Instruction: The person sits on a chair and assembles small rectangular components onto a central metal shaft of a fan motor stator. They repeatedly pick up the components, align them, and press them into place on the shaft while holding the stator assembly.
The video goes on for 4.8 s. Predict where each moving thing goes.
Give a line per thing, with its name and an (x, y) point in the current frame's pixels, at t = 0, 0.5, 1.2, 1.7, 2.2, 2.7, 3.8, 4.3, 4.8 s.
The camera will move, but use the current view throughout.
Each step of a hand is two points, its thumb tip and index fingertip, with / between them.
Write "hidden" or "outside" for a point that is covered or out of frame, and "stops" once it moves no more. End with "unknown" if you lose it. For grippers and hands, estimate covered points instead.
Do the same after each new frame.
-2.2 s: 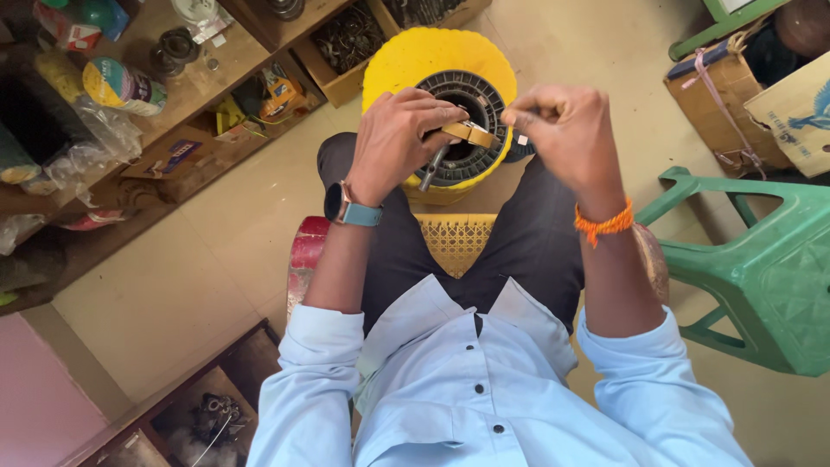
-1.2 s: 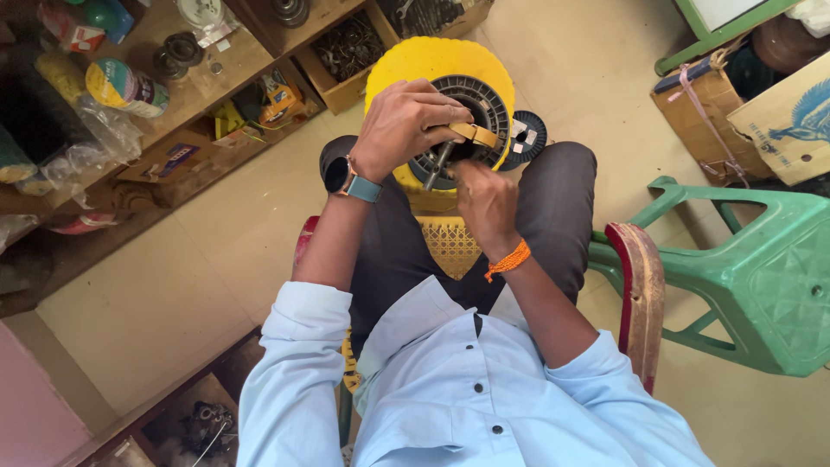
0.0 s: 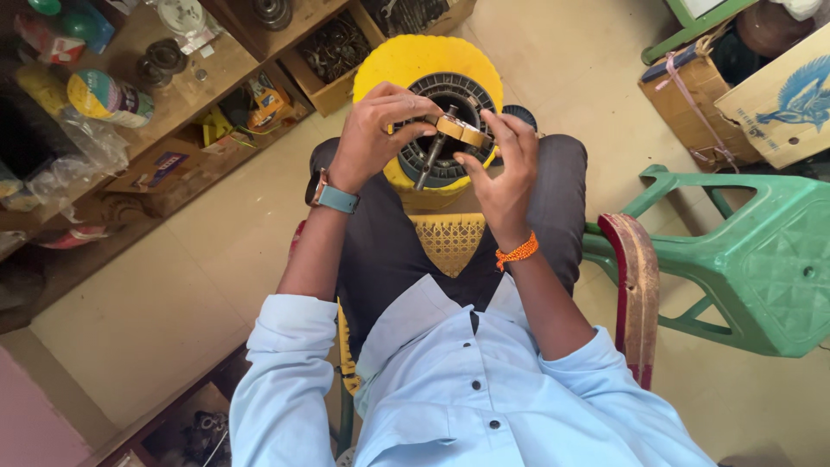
round fan stator with metal shaft: (449, 126) (449, 123) (448, 131) (411, 116) (329, 169) (351, 144) (362, 134) (458, 87) (460, 92)
large black plastic spool: (445, 128) (445, 128) (445, 128) (445, 128) (445, 128) (445, 128) (463, 120) (455, 103) (455, 103)
small tan insulation paper strip: hidden hidden hidden hidden hidden hidden hidden (559, 193) (509, 235)
left hand: (433, 134)/(438, 110) (434, 135)/(431, 90) (420, 149)/(447, 107) (378, 131)/(385, 113) (297, 175)/(293, 169) (332, 162)/(326, 154) (345, 165)/(344, 136) (435, 103)/(449, 81) (450, 99)/(457, 78)
right hand: (457, 154)/(483, 114) (482, 144)/(493, 123) (534, 205)/(526, 200) (592, 201)/(585, 201) (547, 133)/(543, 115) (457, 184)/(465, 185) (446, 136)/(442, 130) (560, 210)/(555, 211) (509, 256)/(508, 249)

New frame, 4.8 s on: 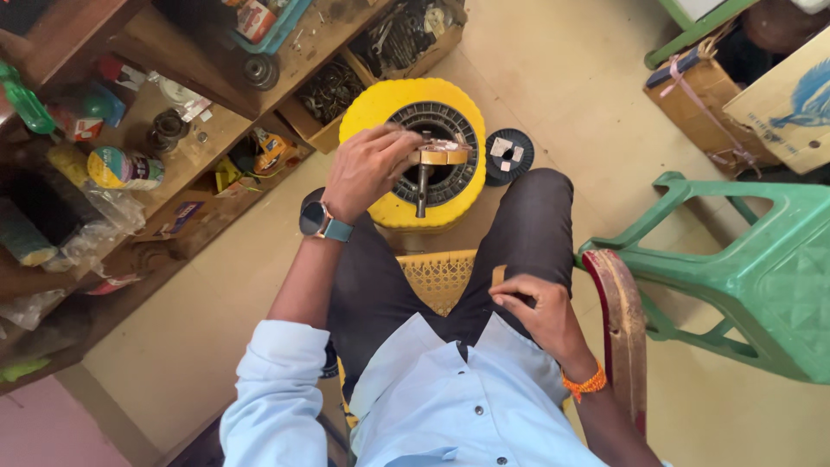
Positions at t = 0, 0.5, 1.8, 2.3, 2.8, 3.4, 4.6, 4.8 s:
small tan insulation paper strip: (498, 276) (444, 273) (436, 286) (434, 286) (434, 286) (430, 294) (419, 298) (426, 289)
left hand: (422, 156)/(425, 137) (428, 273)/(433, 257) (436, 293)/(427, 270) (432, 295)/(427, 280) (433, 296)/(427, 281) (430, 300)/(420, 291) (418, 303)/(418, 297) (427, 306)/(419, 290)
right hand: (499, 299)/(498, 290) (462, 282)/(456, 274) (444, 289)/(446, 253) (442, 294)/(444, 273) (441, 293)/(446, 275) (441, 300)/(444, 280) (426, 307)/(433, 296) (434, 294)/(424, 289)

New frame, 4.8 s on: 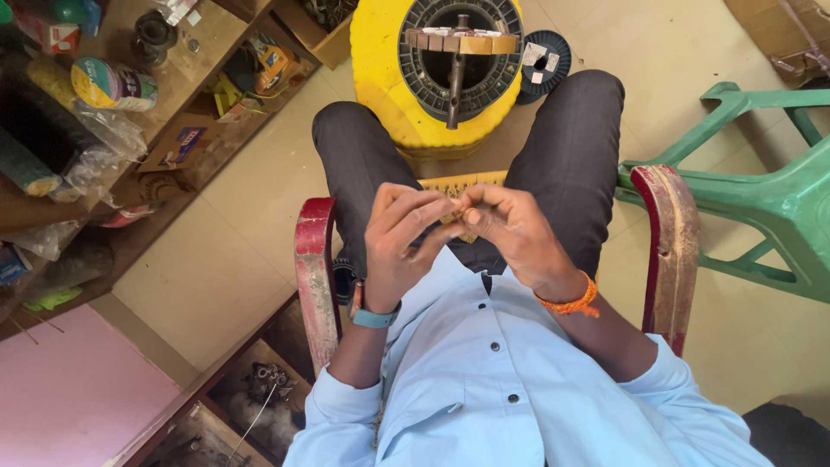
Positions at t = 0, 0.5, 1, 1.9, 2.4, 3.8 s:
small tan insulation paper strip: (458, 206) (451, 220) (443, 207) (476, 196) (465, 212) (460, 216)
left hand: (460, 224)/(453, 207) (446, 234)/(445, 216) (436, 205)/(442, 202) (468, 215)/(463, 187) (457, 219)/(453, 206) (455, 222)/(455, 219)
right hand: (467, 212)/(454, 207) (461, 213)/(450, 215) (457, 218)/(453, 204) (491, 198)/(480, 177) (471, 222)/(479, 210) (467, 221)/(470, 209)

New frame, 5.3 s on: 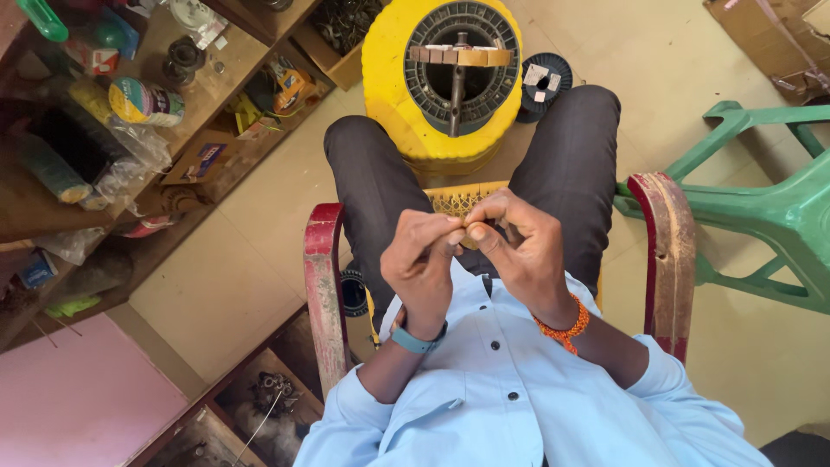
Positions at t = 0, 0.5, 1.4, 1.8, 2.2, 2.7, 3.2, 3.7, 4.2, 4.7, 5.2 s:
small tan insulation paper strip: (466, 230) (474, 222) (464, 191) (484, 195) (489, 189) (495, 185) (497, 178) (525, 154) (503, 47) (499, 57) (521, 54)
left hand: (462, 229)/(455, 220) (464, 223)/(462, 219) (450, 193)/(453, 194) (468, 193)/(479, 185) (485, 185)/(487, 181) (492, 180)/(498, 177) (489, 178)/(495, 177) (485, 155)/(473, 141) (453, 64)/(447, 41) (469, 76)/(461, 57) (480, 71)/(468, 52)
right hand: (470, 228)/(472, 222) (484, 217)/(474, 217) (479, 199)/(483, 179) (492, 200)/(517, 132) (494, 189)/(495, 172) (510, 184)/(510, 178) (508, 176)/(516, 166) (523, 160)/(521, 160) (503, 55)/(515, 49) (503, 61)/(509, 60) (519, 61)/(526, 60)

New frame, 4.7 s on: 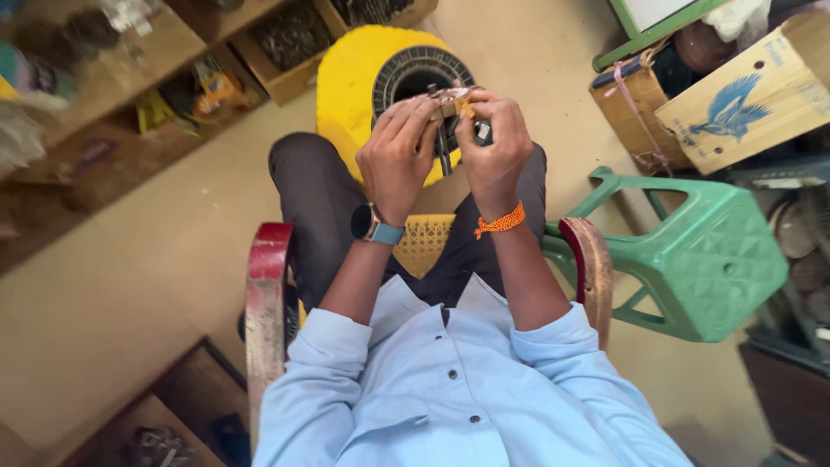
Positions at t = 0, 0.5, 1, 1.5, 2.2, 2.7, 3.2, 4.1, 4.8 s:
small tan insulation paper strip: (463, 108) (482, 109) (482, 113) (470, 111) (442, 115) (435, 116) stops
left hand: (435, 119)/(431, 101) (446, 117)/(439, 98) (447, 124)/(444, 98) (461, 124)/(444, 100) (417, 131)/(414, 100) (434, 134)/(420, 101) (429, 118)/(418, 106) (429, 127)/(418, 104) (428, 134)/(417, 98)
right hand: (465, 112)/(473, 112) (478, 114)/(487, 115) (477, 117)/(485, 119) (467, 125)/(475, 118) (450, 129)/(448, 106) (440, 121)/(442, 110) stops

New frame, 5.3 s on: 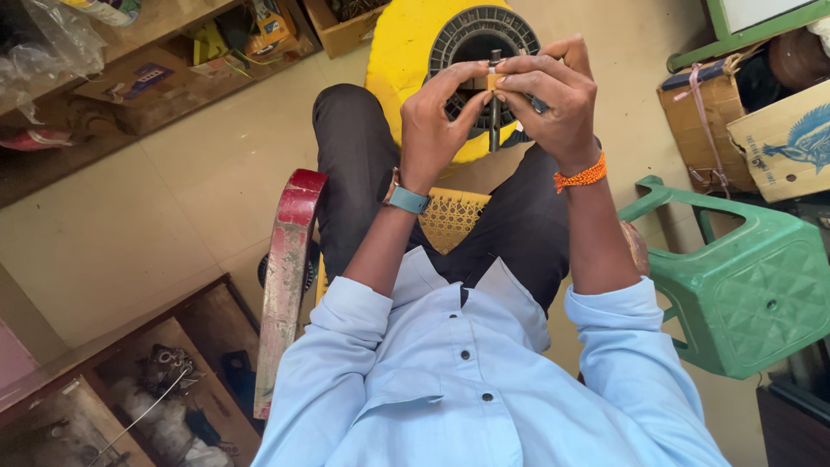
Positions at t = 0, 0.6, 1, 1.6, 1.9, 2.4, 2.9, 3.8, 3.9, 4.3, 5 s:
left hand: (489, 95)/(483, 66) (490, 93)/(484, 66) (491, 90)/(488, 63) (487, 94)/(487, 60) (487, 99)/(482, 60) (469, 99)/(468, 67) (455, 93)/(458, 60) (469, 87)/(477, 72) (470, 86)/(478, 71) (487, 93)/(488, 47) (498, 93)/(505, 53)
right hand: (496, 90)/(502, 83) (495, 90)/(499, 80) (498, 94)/(500, 82) (500, 92)/(499, 90) (497, 96)/(491, 86) (571, 72)/(565, 70) (535, 85)/(541, 76) (552, 71)/(556, 64) (545, 76)/(549, 68) (524, 88)/(533, 51) (512, 86)/(522, 49)

